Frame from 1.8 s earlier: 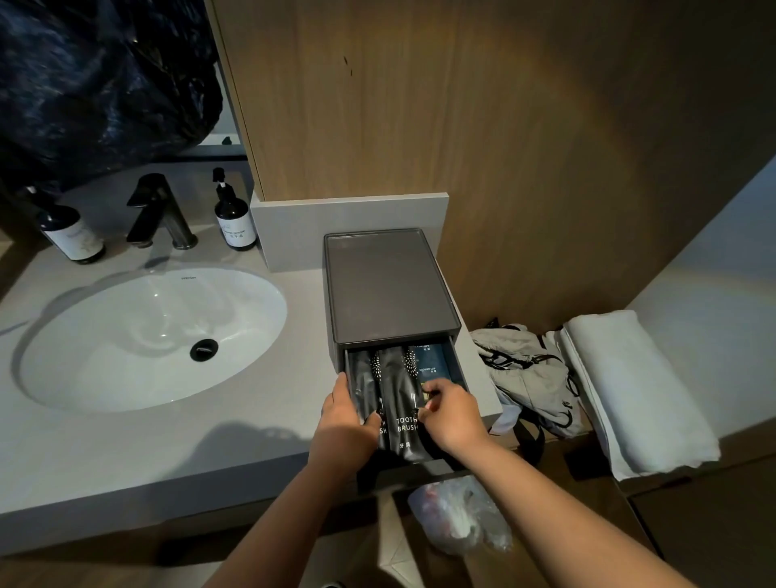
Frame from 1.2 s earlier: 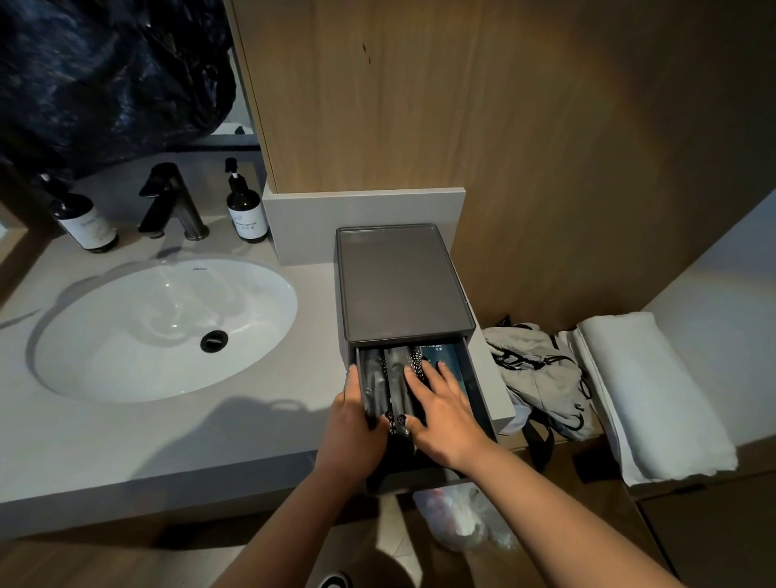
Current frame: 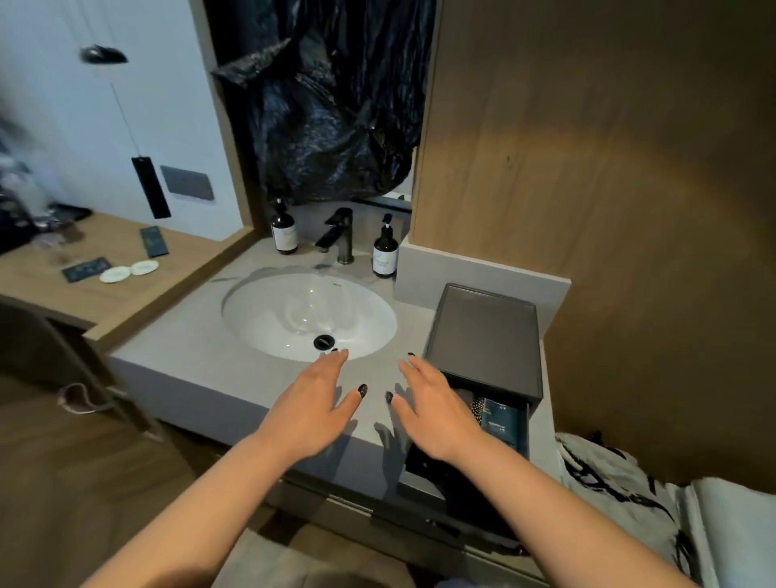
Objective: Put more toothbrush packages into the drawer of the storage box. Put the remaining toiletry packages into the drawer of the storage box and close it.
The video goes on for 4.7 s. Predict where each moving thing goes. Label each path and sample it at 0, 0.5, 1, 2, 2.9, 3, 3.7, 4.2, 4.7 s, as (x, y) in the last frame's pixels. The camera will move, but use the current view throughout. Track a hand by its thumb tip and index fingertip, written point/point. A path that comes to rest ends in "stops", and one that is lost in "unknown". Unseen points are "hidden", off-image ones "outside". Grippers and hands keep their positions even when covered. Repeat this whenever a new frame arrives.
long teal toiletry packet: (154, 241) (154, 241) (154, 241) (154, 241) (154, 241) (154, 241) (154, 241) (152, 240) (169, 256)
small teal toiletry sachet: (86, 269) (86, 269) (86, 269) (86, 269) (86, 269) (91, 265) (99, 285) (88, 234) (83, 208)
left hand: (364, 384)/(347, 339) (200, 365)/(191, 325) (52, 341)/(56, 307) (61, 263)/(60, 249) (56, 261)/(67, 259) (65, 264)/(74, 259) (86, 272)/(82, 266) (73, 220)/(72, 217) (63, 194)/(68, 188)
right hand: (392, 390)/(402, 352) (238, 367)/(258, 335) (108, 337)/(136, 312) (96, 263)/(110, 249) (76, 243)/(97, 240) (84, 245)/(104, 242) (114, 237)/(129, 235) (122, 226)/(139, 225) (142, 236)/(151, 236)

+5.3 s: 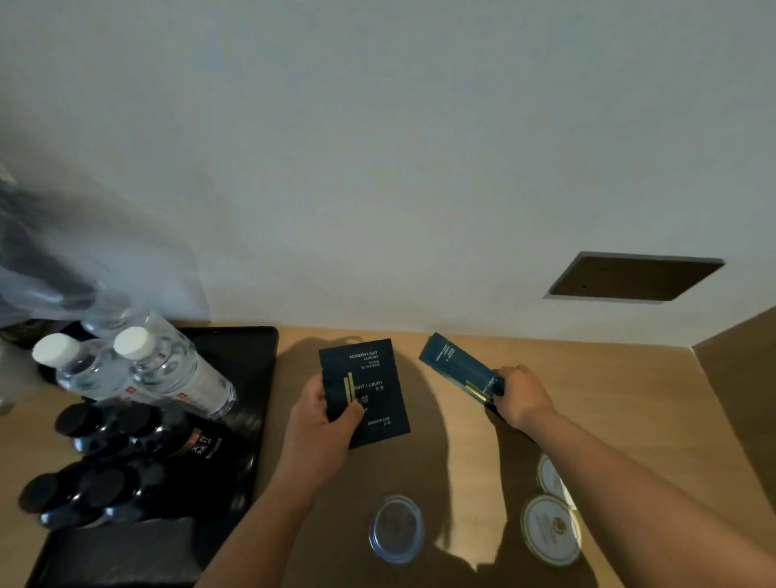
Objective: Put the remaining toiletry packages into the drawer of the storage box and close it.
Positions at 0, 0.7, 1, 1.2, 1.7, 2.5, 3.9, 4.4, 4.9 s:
long teal toiletry packet: (470, 373) (516, 397) (579, 464) (674, 524) outside outside outside outside outside
small teal toiletry sachet: (365, 392) (459, 401) (591, 485) (767, 582) outside hidden hidden outside outside
left hand: (359, 405)/(350, 371) (476, 415)/(500, 418) (618, 508)/(640, 570) outside outside unknown
right hand: (498, 399)/(490, 381) (548, 441)/(535, 423) (656, 553)/(649, 539) outside outside unknown

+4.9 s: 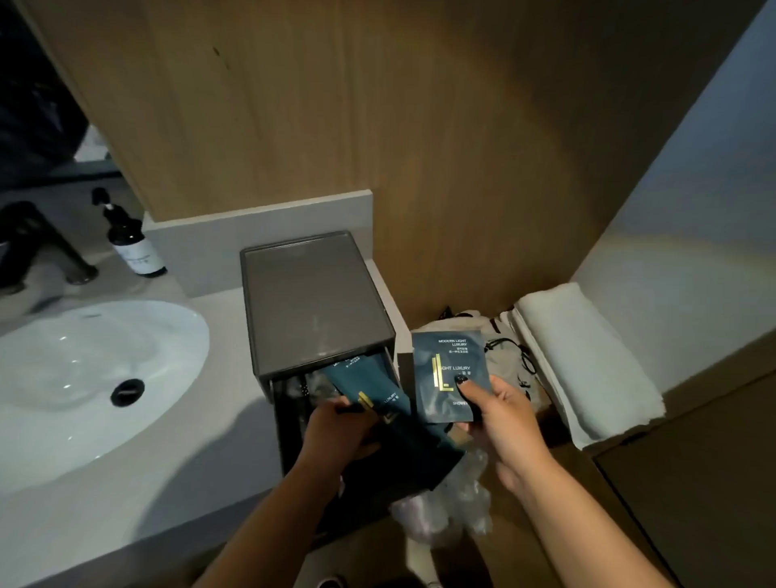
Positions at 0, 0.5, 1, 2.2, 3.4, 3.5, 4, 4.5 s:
long teal toiletry packet: (388, 410) (366, 389) (379, 390) (365, 400) (378, 420) (378, 420) (387, 432) (387, 432)
small teal toiletry sachet: (450, 376) (450, 371) (445, 374) (418, 378) (443, 396) (443, 395) (453, 394) (441, 390)
left hand: (373, 415)/(378, 412) (337, 419)/(343, 401) (363, 414)/(361, 386) (370, 433)/(349, 381) (346, 404)/(333, 406) (346, 403)/(333, 405) (356, 404)/(357, 411) (362, 403)/(339, 387)
right hand: (458, 383)/(450, 374) (461, 378)/(453, 368) (455, 380)/(445, 371) (426, 382)/(416, 373) (452, 400)/(442, 391) (452, 398)/(443, 390) (461, 399)/(451, 388) (448, 393)/(439, 384)

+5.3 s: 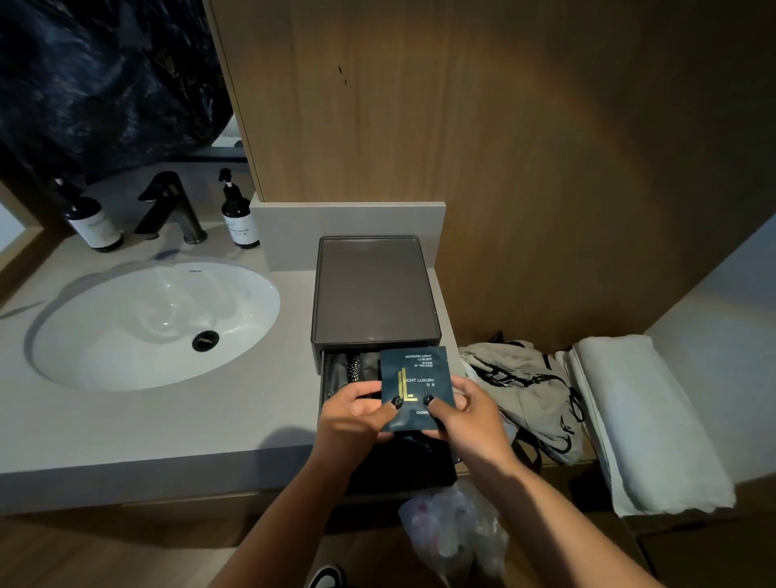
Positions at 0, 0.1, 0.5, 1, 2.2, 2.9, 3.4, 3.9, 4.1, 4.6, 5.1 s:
grey storage box drawer: (386, 424) (386, 424) (386, 424) (386, 424) (386, 424) (382, 416) (380, 399) (383, 382) (383, 370) (378, 364) (382, 362)
small teal toiletry sachet: (416, 387) (405, 389) (402, 380) (405, 379) (404, 368) (404, 368) (404, 368) hidden hidden hidden hidden
left hand: (393, 405)/(386, 388) (385, 403)/(374, 390) (385, 389)/(370, 367) (403, 407)/(384, 372) (396, 392)/(372, 362) (363, 477)/(308, 442) (363, 445)/(315, 411) (369, 407)/(329, 341) (367, 379)/(338, 318) (359, 360)/(355, 323) (361, 372)/(354, 335)
right hand: (427, 399)/(430, 377) (421, 409)/(438, 360) (415, 419)/(416, 388) (422, 389)/(424, 368) (435, 431)/(433, 389) (424, 486)/(427, 414) (423, 450)/(435, 389) (414, 405)/(437, 339) (410, 378)/(424, 328) (397, 360)/(396, 325) (394, 359)/(397, 327)

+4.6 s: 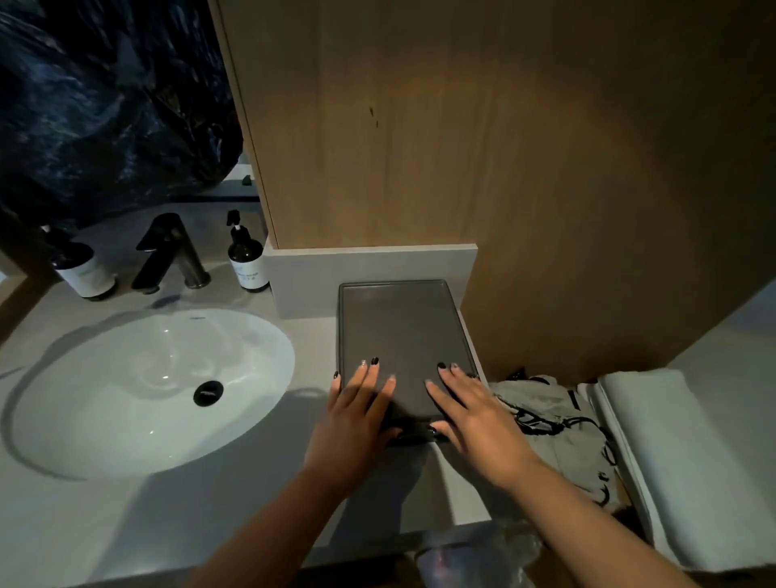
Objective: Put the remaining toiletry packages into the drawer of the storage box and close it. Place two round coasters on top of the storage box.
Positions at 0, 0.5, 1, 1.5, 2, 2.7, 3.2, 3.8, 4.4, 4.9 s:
left hand: (394, 435)/(386, 389) (396, 448)/(384, 400) (381, 437)/(375, 382) (347, 573)/(325, 494) outside outside outside outside outside outside
right hand: (436, 433)/(432, 390) (434, 432)/(434, 392) (429, 439)/(435, 389) (450, 547)/(448, 463) outside/(307, 553) outside outside outside outside outside

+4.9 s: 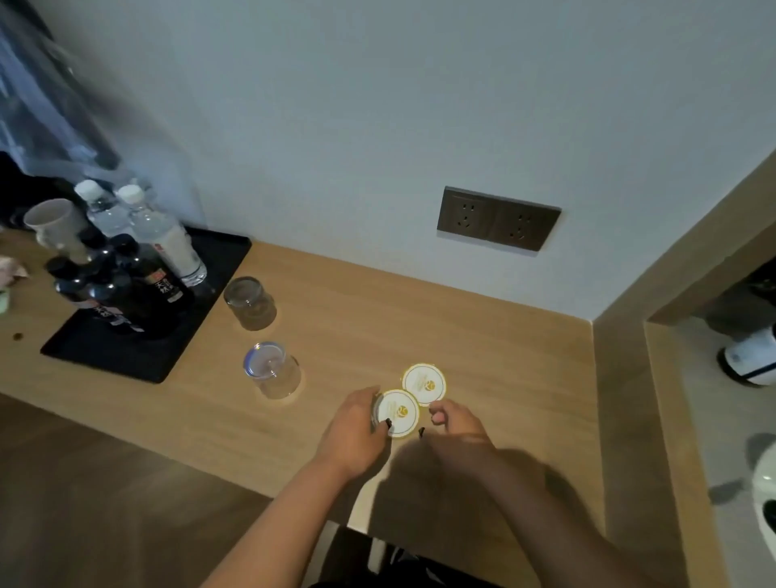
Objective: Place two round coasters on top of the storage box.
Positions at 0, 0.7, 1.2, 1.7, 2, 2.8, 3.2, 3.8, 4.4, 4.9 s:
round white gold-rimmed coaster: (396, 412) (397, 414) (378, 335) (350, 319) (336, 337) (311, 330) (313, 326) (479, 498) outside hidden
round white gold-rimmed coaster: (424, 383) (424, 383) (424, 383) (424, 383) (424, 383) (412, 400) (405, 362) (539, 483) hidden hidden
left hand: (384, 421)/(376, 388) (399, 419)/(384, 392) (377, 335)/(371, 330) (333, 320)/(335, 314) (319, 334)/(321, 330) (293, 326)/(299, 322) (299, 327)/(314, 315) (483, 480)/(484, 501) outside unknown
right hand: (425, 432)/(428, 410) (442, 425)/(451, 406) (419, 356)/(418, 346) (405, 313)/(397, 301) (421, 371)/(442, 363) (399, 396)/(435, 387) (413, 366)/(415, 356) (542, 513)/(584, 490) unknown

